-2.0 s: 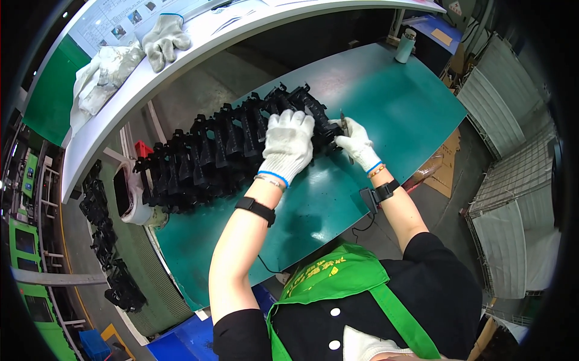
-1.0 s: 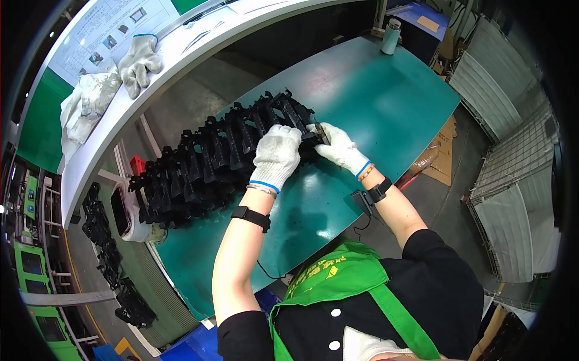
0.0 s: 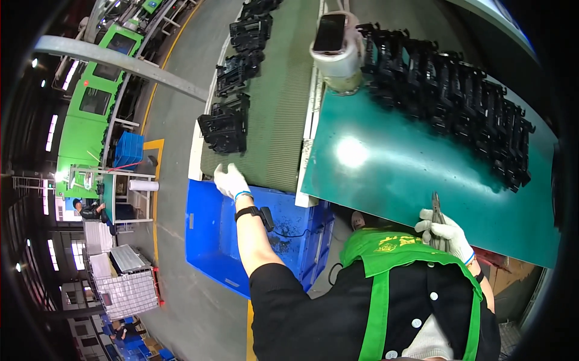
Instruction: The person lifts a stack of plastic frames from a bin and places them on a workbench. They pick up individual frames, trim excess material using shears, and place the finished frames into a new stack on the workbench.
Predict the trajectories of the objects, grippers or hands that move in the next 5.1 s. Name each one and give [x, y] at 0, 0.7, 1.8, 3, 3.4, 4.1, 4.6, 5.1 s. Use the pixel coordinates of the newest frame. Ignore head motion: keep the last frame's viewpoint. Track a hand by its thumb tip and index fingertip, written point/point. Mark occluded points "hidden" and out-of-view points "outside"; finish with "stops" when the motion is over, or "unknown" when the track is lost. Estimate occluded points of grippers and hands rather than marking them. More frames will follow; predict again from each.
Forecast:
metal shears: [437, 217] [406, 208] [402, 160] [466, 200] [467, 198] [466, 169] [480, 176] [468, 187]
black plastic frame: [228, 125] [231, 110] [375, 187] [431, 184] [429, 192] [431, 201] [419, 167] [430, 170]
black plastic frame: [220, 132] [206, 124] [368, 239] [400, 163] [417, 170] stops
left hand: [233, 161]/[222, 161] [239, 118]/[230, 119] [370, 179]/[365, 169] [390, 144]/[376, 124] [407, 173]/[410, 154] [416, 173]/[432, 161] [393, 178]/[391, 157] [407, 183]/[405, 167]
right hand: [435, 224]/[426, 212] [395, 210]/[393, 202] [394, 186]/[394, 150] [461, 206]/[469, 187] [473, 215]/[473, 193] [480, 178]/[471, 164] [473, 184]/[480, 163] [464, 191]/[479, 175]

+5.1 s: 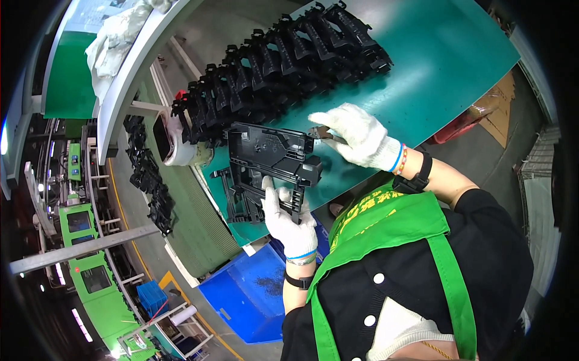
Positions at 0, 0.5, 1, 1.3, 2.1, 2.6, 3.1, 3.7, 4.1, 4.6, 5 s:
metal shears: [323, 134] [349, 145] [364, 170] [413, 160] [445, 60] [420, 49] [316, 167] [241, 170] [245, 164] [244, 168] [245, 171]
black plastic frame: [271, 167] [304, 158] [335, 153] [375, 141] [422, 39] [389, 23] stops
black plastic frame: [240, 197] [240, 197] [240, 197] [257, 182] [378, 35] [370, 29] stops
left hand: [269, 192]/[266, 178] [298, 172]/[297, 165] [244, 189]/[231, 180] [244, 201]/[230, 177] [374, 19]/[374, 18] [364, 91]/[358, 78] [274, 200]/[262, 196] [304, 217]/[299, 216] [233, 226]/[230, 222] [173, 220]/[176, 219] [174, 219]/[175, 213]
right hand: [329, 137]/[315, 117] [351, 149]/[337, 132] [374, 172]/[353, 166] [414, 173]/[405, 162] [430, 70]/[431, 55] [414, 64]/[406, 40] [326, 165]/[309, 163] [247, 166]/[234, 167] [250, 162]/[237, 163] [251, 166]/[239, 163] [252, 170]/[241, 165]

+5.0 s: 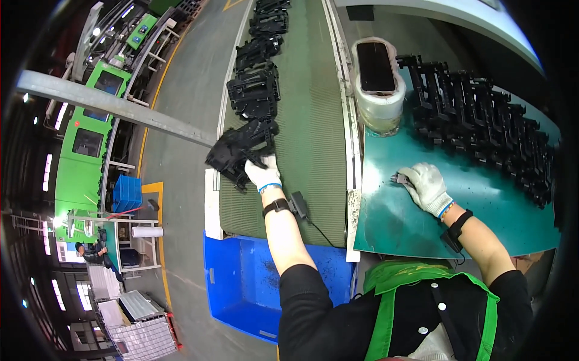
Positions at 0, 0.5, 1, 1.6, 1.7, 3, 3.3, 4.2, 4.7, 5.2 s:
metal shears: [401, 180] [399, 178] [418, 202] [516, 208] [519, 208] [466, 180] [450, 180] [449, 185] [460, 231] [469, 222]
black plastic frame: [232, 158] [234, 203] [343, 243] [419, 203] [421, 204] [424, 218] [418, 203] [422, 206] [408, 212] [406, 211]
black plastic frame: [253, 143] [273, 186] [411, 242] [502, 220] [506, 222] [519, 226] stops
left hand: [248, 152]/[253, 147] [238, 205]/[248, 190] [341, 252]/[362, 225] [400, 216]/[391, 204] [403, 215]/[393, 202] [414, 218]/[413, 210] [428, 216]/[422, 204] [438, 219]/[423, 198] [435, 225]/[427, 198] [434, 227]/[427, 198]
right hand: [407, 184]/[404, 173] [404, 183]/[400, 173] [415, 221]/[404, 194] [509, 215]/[511, 198] [514, 216]/[519, 198] [469, 202]/[469, 184] [456, 197]/[459, 179] [453, 200]/[456, 186] [454, 230]/[448, 231] [465, 229]/[458, 231]

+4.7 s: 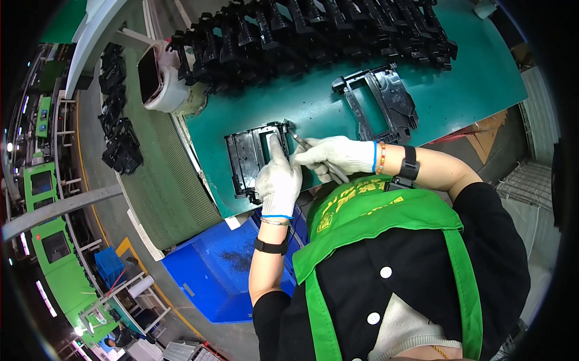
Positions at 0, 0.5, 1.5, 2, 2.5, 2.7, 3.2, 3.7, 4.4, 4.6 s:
metal shears: [312, 152] [309, 139] [507, 141] [475, 73] [484, 77] [464, 91] [331, 175] [246, 140] [246, 136] [249, 142]
black plastic frame: [258, 161] [259, 160] [468, 101] [436, 33] stops
black plastic frame: [378, 106] [378, 106] [500, 108] [462, 45] [458, 42] stops
black plastic frame: hidden hidden hidden hidden hidden [131, 165] [131, 165] [131, 165] [124, 172] [129, 180]
left hand: [294, 157]/[270, 138] [296, 159]/[272, 137] [476, 111]/[475, 78] [452, 30]/[444, 24] [447, 82]/[444, 69] [423, 105]/[416, 92] [302, 152]/[318, 138] [263, 220]/[262, 222] [149, 160]/[137, 157] [151, 160]/[145, 163]
right hand: [297, 156]/[298, 158] [304, 150]/[304, 154] [489, 143]/[493, 131] [462, 72]/[466, 58] [474, 79]/[477, 63] [457, 95]/[452, 82] [339, 180]/[319, 182] [254, 151]/[241, 140] [255, 137]/[244, 130] [260, 140]/[248, 133]

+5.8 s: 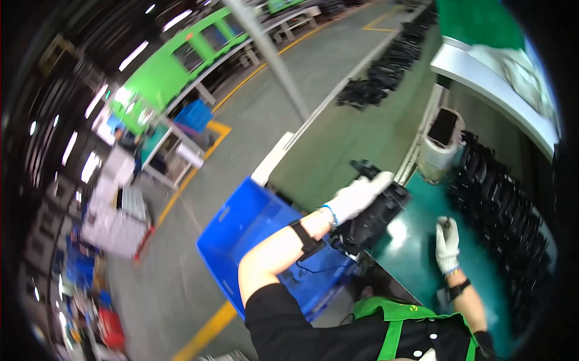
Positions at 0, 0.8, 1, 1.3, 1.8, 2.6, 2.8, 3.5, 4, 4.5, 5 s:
metal shears: [443, 223] [494, 281] [481, 282] [477, 300] [471, 294] [499, 276] [493, 274] [493, 269] [485, 284] [484, 279] [455, 303]
black plastic frame: [375, 212] [472, 283] [458, 275] [462, 279] [458, 277] [458, 287] [462, 288] [462, 286] [467, 252] [471, 261] [475, 285]
black plastic frame: [362, 226] [455, 288] [430, 237] [451, 240] [464, 245] stops
left hand: [385, 179]/[370, 184] [462, 268]/[460, 264] [430, 220]/[429, 208] [447, 227]/[440, 208] [447, 268]/[447, 252] [449, 259]/[465, 247] [455, 257]/[472, 253] [456, 258]/[470, 251] [446, 247]/[447, 243] [452, 260]/[453, 255] [446, 278]/[447, 271]
right hand: [437, 228]/[440, 219] [477, 288]/[491, 271] [473, 290]/[486, 275] [471, 306]/[482, 289] [472, 304]/[479, 293] [497, 292]/[500, 276] [494, 291]/[496, 272] [496, 284]/[495, 267] [479, 291]/[491, 281] [475, 286]/[486, 275] [454, 315]/[460, 302]

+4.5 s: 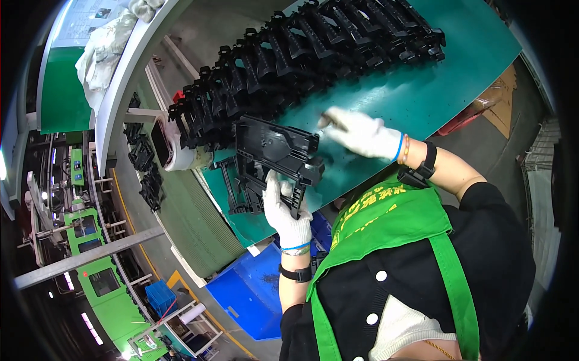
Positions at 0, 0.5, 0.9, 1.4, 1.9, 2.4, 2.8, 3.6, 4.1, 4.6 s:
metal shears: [327, 121] [337, 172] [405, 159] [527, 111] [464, 49] [456, 49] [399, 112] [305, 212] [308, 221] [301, 211]
black plastic frame: [276, 162] [329, 136] [365, 143] [502, 79] [439, 29] [429, 30] hidden hidden hidden hidden
black plastic frame: [241, 185] [241, 185] [256, 178] [487, 67] [423, 18] [425, 15] hidden hidden hidden hidden
left hand: [273, 180]/[274, 172] [309, 171]/[306, 163] [245, 196]/[232, 176] [456, 82]/[459, 59] [424, 12]/[421, 11] [448, 85]/[442, 75] [387, 115]/[387, 115] [288, 208]/[290, 198] [282, 216]/[286, 208] [235, 271]/[247, 269]
right hand: [331, 135]/[324, 117] [355, 173]/[338, 166] [407, 171]/[394, 158] [509, 117]/[512, 107] [454, 57]/[452, 41] [452, 60]/[447, 37] [410, 118]/[394, 117] [320, 216]/[315, 223] [323, 225]/[317, 230] [319, 211]/[314, 218]

